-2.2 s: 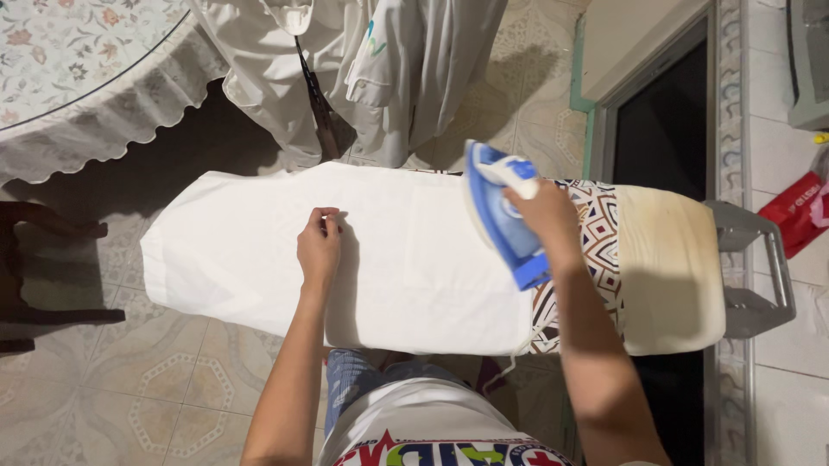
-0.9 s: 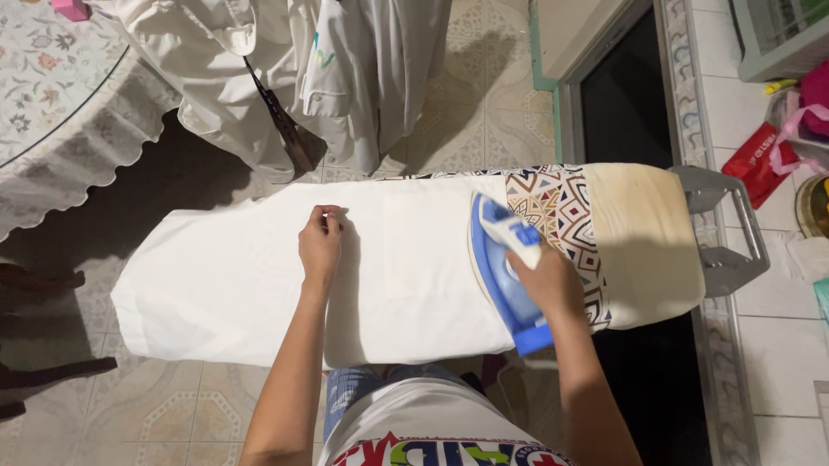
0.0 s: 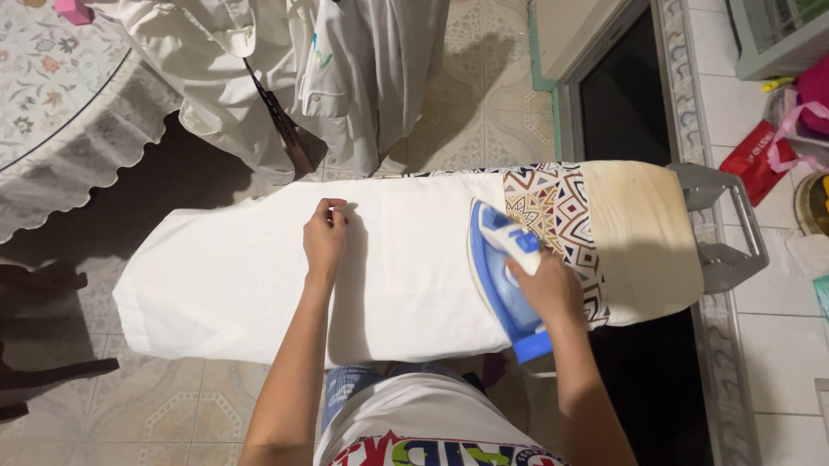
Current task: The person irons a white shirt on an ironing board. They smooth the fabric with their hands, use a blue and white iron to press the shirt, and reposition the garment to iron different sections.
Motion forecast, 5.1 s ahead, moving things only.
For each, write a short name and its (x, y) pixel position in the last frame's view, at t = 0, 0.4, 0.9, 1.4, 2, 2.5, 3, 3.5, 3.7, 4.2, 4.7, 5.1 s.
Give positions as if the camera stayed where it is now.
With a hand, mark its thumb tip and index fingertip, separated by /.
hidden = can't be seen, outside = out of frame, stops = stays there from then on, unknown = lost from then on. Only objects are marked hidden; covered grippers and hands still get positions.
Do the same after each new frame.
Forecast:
blue and white iron: (509, 276) (485, 222) (432, 284) (472, 286) (260, 292) (285, 306) (237, 255) (412, 262) (452, 259) (417, 221) (450, 211) (507, 234)
white shirt: (324, 271) (324, 271) (324, 271) (324, 271) (326, 267) (334, 263) (339, 262) (328, 262) stops
left hand: (337, 210)/(344, 207) (321, 216)/(329, 213) (277, 219)/(285, 214) (197, 277)/(145, 290) (153, 294)/(161, 305) (168, 286)/(166, 280) (170, 279)/(154, 264) (239, 260)/(230, 240) (276, 259)/(269, 236) (297, 254)/(293, 241) (312, 249)/(311, 239) (322, 247)/(321, 239)
right hand: (508, 262)/(532, 261) (476, 213)/(489, 205) (421, 290)/(435, 269) (473, 284)/(487, 269) (225, 301)/(250, 280) (253, 310)/(285, 288) (200, 245)/(232, 231) (400, 248)/(438, 242) (445, 242)/(480, 249) (407, 218)/(424, 201) (440, 195)/(461, 191) (502, 223)/(521, 228)

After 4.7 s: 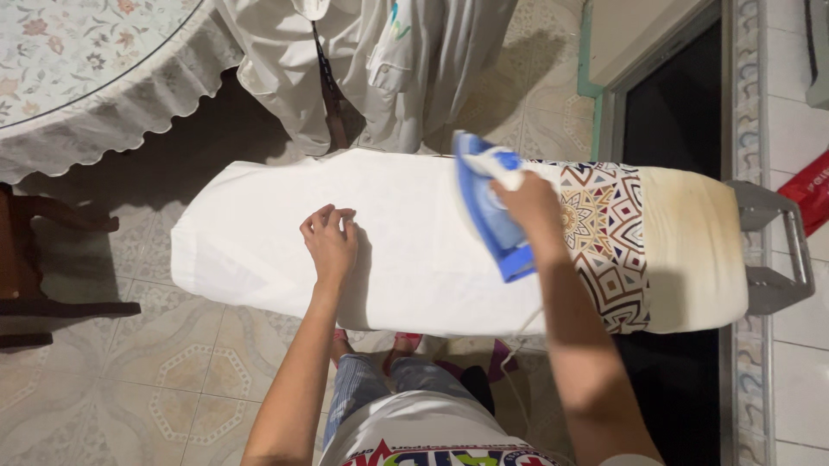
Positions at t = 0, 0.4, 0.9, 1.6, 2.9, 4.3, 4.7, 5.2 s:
blue and white iron: (496, 205) (551, 236) (540, 282) (593, 262) (639, 268) stops
white shirt: (368, 241) (368, 241) (368, 241) (368, 241) (366, 253) (93, 132) (194, 226) (208, 236)
left hand: (350, 224)/(351, 214) (360, 224)/(360, 215) (361, 223)/(361, 212) (304, 218)/(301, 208) (189, 218)/(183, 218) outside (262, 244)/(269, 229) (286, 273)/(295, 260)
right hand: (492, 186)/(511, 186) (550, 223)/(567, 231) (543, 266)/(565, 270) (597, 242)/(613, 259) (378, 189)/(393, 184) (258, 128)/(266, 117) (262, 205)/(283, 187) (268, 237)/(260, 220)

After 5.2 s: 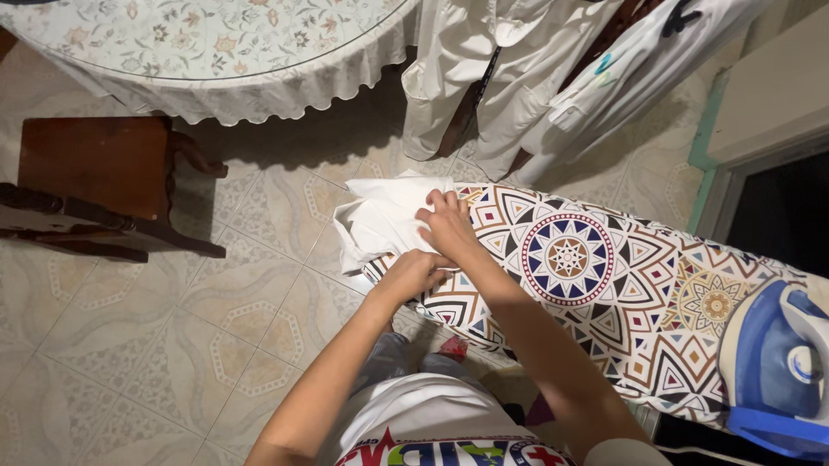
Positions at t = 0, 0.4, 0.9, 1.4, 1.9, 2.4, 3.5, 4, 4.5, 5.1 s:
white shirt: (389, 223) (434, 205) (443, 203) (485, 224) (465, 252) (469, 268) (483, 282) (491, 281) (461, 276) (474, 279)
left hand: (445, 276)/(454, 266) (359, 225)/(313, 199) (339, 198)/(349, 198) (422, 250)/(437, 256) (467, 335)/(467, 335) (541, 232)/(547, 214) (584, 241)/(576, 234) (614, 246)/(603, 242) (564, 224)/(550, 222) (610, 243)/(600, 231)
right hand: (423, 234)/(420, 217) (519, 187)/(525, 182) (543, 190)/(536, 177) (643, 247)/(642, 233) (610, 296)/(628, 282) (681, 320)/(668, 316) (635, 359)/(663, 352) (678, 335)/(676, 340) (596, 365)/(615, 359) (656, 319)/(661, 329)

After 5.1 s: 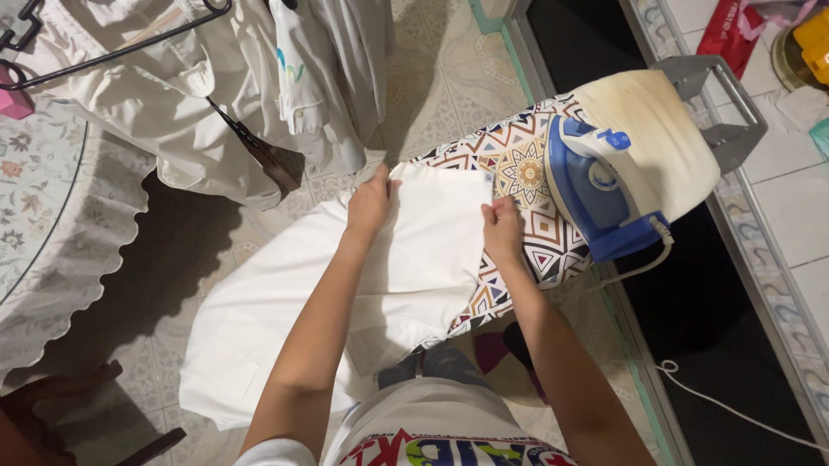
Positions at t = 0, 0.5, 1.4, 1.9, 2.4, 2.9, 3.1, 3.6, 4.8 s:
blue and white iron: (600, 186) (600, 186) (580, 191) (517, 234) (424, 256) (445, 274) (417, 258) (440, 285) (406, 251)
white shirt: (343, 290) (346, 287) (313, 305) stops
left hand: (397, 183)/(385, 179) (390, 184)/(378, 179) (500, 272)/(478, 228) (339, 219)/(334, 184) (332, 214)/(320, 219) (318, 219)/(310, 219) (312, 214)/(304, 212) (304, 223)/(306, 213) (298, 242)/(303, 228)
right hand: (483, 207)/(494, 211) (481, 257)/(480, 247) (594, 192)/(626, 166) (524, 234)/(538, 216) (418, 256)/(434, 236) (445, 279)/(462, 253) (409, 259)/(432, 238) (437, 286)/(453, 262) (403, 253)/(422, 237)

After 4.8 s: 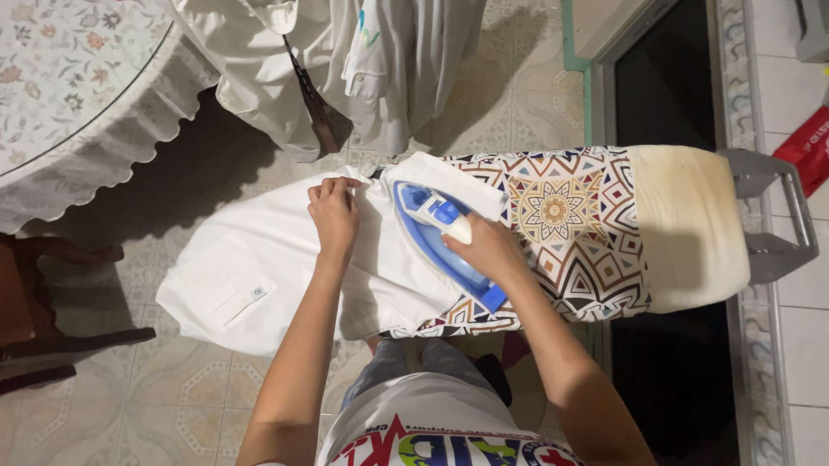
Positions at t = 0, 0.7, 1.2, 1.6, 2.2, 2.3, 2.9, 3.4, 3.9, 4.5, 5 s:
blue and white iron: (447, 241) (437, 231) (492, 282) (501, 221) (604, 237) stops
white shirt: (321, 259) (321, 259) (321, 259) (321, 259) (306, 257) (305, 247) (279, 269) (177, 315) (149, 322) (144, 366) (283, 297)
left hand: (347, 197)/(357, 186) (345, 218)/(350, 209) (385, 239)/(381, 218) (460, 327)/(436, 260) (373, 236)/(361, 226) (346, 227)/(339, 219) (184, 271)/(192, 259) outside outside (5, 329)/(8, 321) (243, 206)/(251, 202)
right hand: (446, 241)/(467, 233) (432, 225)/(457, 218) (488, 277)/(513, 269) (504, 210)/(523, 205) (546, 224)/(572, 199) (488, 237)/(493, 218) (327, 204)/(319, 185) (180, 254)/(179, 244) (185, 291)/(189, 274) (224, 337)/(232, 318) (423, 248)/(417, 230)

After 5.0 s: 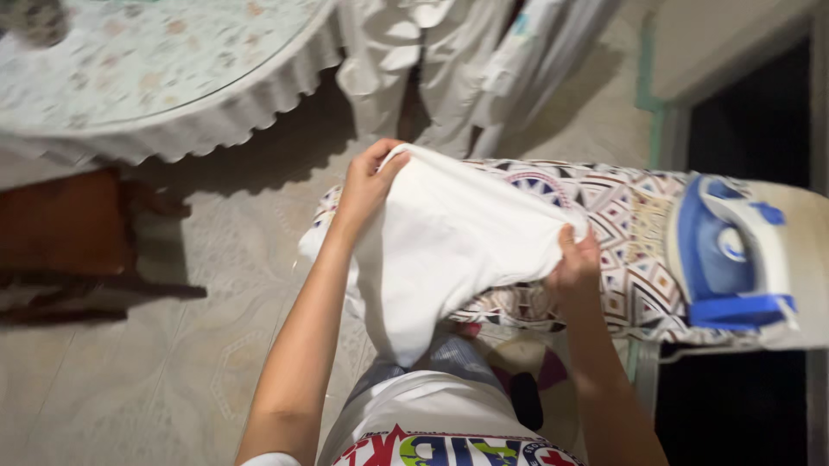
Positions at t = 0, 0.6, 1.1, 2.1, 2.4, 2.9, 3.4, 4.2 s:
blue and white iron: (725, 252) (725, 252) (725, 252) (725, 252) (706, 262) (617, 276) (527, 229) (518, 218)
white shirt: (434, 246) (496, 254) (506, 261) (509, 262) (513, 264) (509, 265) (486, 266) (486, 266)
left hand: (405, 158)/(409, 157) (459, 193)/(455, 189) (465, 217)/(455, 217) (514, 215)/(491, 182) (529, 202)/(507, 189) (475, 202)/(453, 194) (426, 225)/(410, 233) (427, 218)/(413, 221)
right hand: (565, 228)/(556, 211) (573, 245)/(565, 245) (561, 259)/(591, 243) (694, 248)/(743, 233) (714, 257)/(735, 259) (626, 271)/(636, 252) (521, 228)/(533, 213) (508, 212)/(522, 202)

